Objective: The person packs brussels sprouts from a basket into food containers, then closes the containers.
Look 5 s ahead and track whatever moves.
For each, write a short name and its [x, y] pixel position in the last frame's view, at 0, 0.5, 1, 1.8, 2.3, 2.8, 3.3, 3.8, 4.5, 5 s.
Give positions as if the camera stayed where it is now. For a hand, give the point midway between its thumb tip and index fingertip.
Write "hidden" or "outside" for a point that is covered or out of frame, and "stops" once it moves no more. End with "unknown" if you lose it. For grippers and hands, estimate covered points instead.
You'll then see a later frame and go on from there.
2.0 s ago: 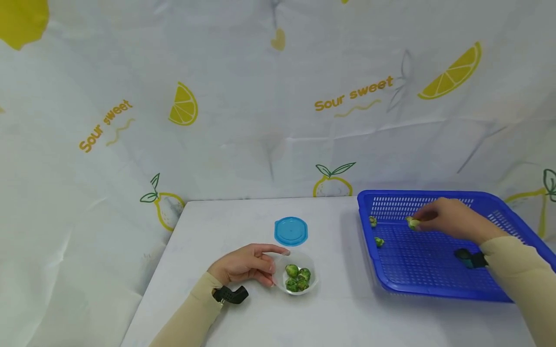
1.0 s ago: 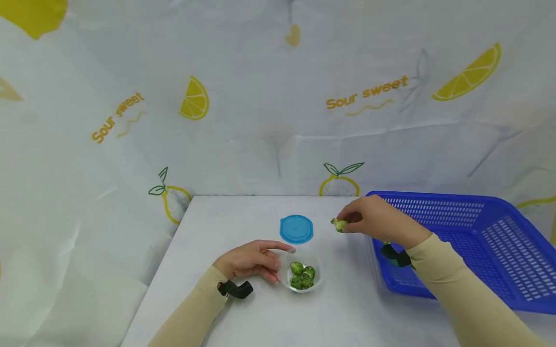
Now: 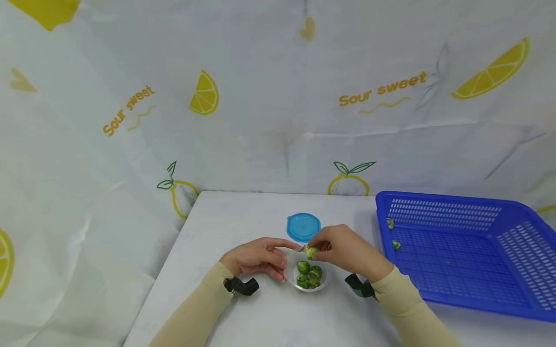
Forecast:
right hand: [318, 255] [318, 259] [317, 259] [372, 237] [405, 224] [403, 224] [400, 226] [398, 227] stops

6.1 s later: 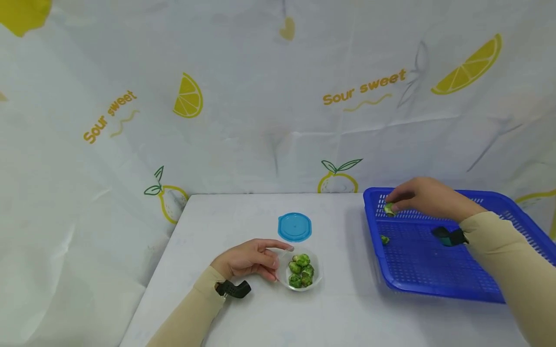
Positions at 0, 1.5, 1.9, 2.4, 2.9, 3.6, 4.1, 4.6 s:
brussels sprout: [389, 209] [288, 260] [286, 267] stops
right hand: [395, 207] [292, 260] [291, 267] [291, 267] [292, 263] [375, 232] [394, 231] [390, 239]

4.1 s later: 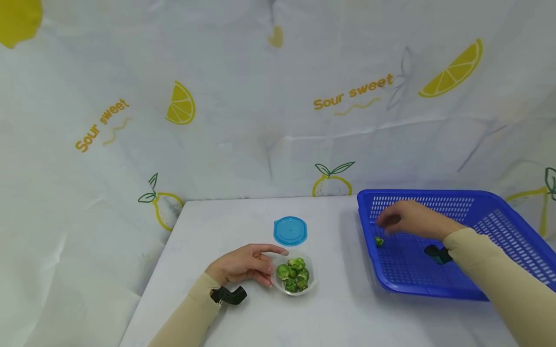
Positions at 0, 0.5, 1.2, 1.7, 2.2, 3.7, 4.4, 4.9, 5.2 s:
brussels sprout: [379, 241] [378, 241] [378, 239] [380, 237] [392, 225] [292, 266] [292, 273] stops
right hand: [388, 232] [384, 240] [383, 242] [386, 239] [398, 228] [298, 268] [296, 276] [297, 269] [304, 233]

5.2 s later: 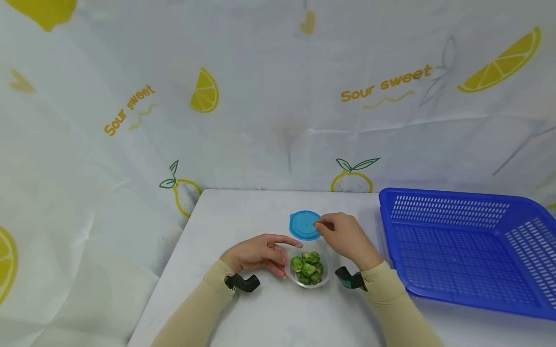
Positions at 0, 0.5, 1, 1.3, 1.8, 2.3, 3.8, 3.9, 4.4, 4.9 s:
round blue lid: [305, 225] [305, 225] [306, 224] [305, 226] [306, 222] [307, 216] [307, 250] [307, 251] [308, 259] [308, 262]
left hand: [300, 254] [287, 221] [296, 221] [296, 223] [295, 216] [295, 214] [292, 237] [292, 238] [295, 245] [296, 250]
right hand: [321, 229] [332, 221] [329, 224] [328, 224] [329, 219] [336, 211] [333, 240] [333, 241] [334, 250] [334, 255]

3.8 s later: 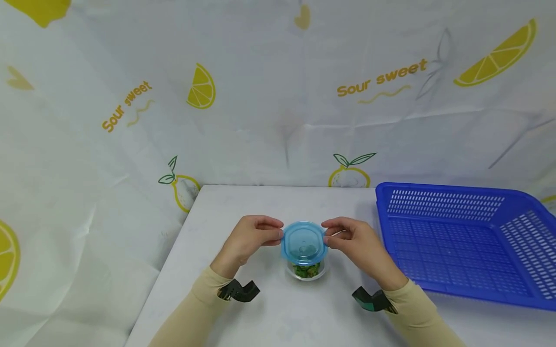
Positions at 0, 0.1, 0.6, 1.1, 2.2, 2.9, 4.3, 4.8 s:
round blue lid: [304, 243] [304, 244] [305, 252] [305, 256] [305, 257] [300, 242] stops
clear plastic food container: [306, 263] [306, 263] [306, 263] [306, 263] [305, 261] [300, 247] stops
left hand: [289, 231] [290, 232] [292, 239] [294, 244] [294, 251] [289, 236] stops
right hand: [329, 234] [330, 234] [330, 244] [330, 248] [330, 250] [324, 236] stops

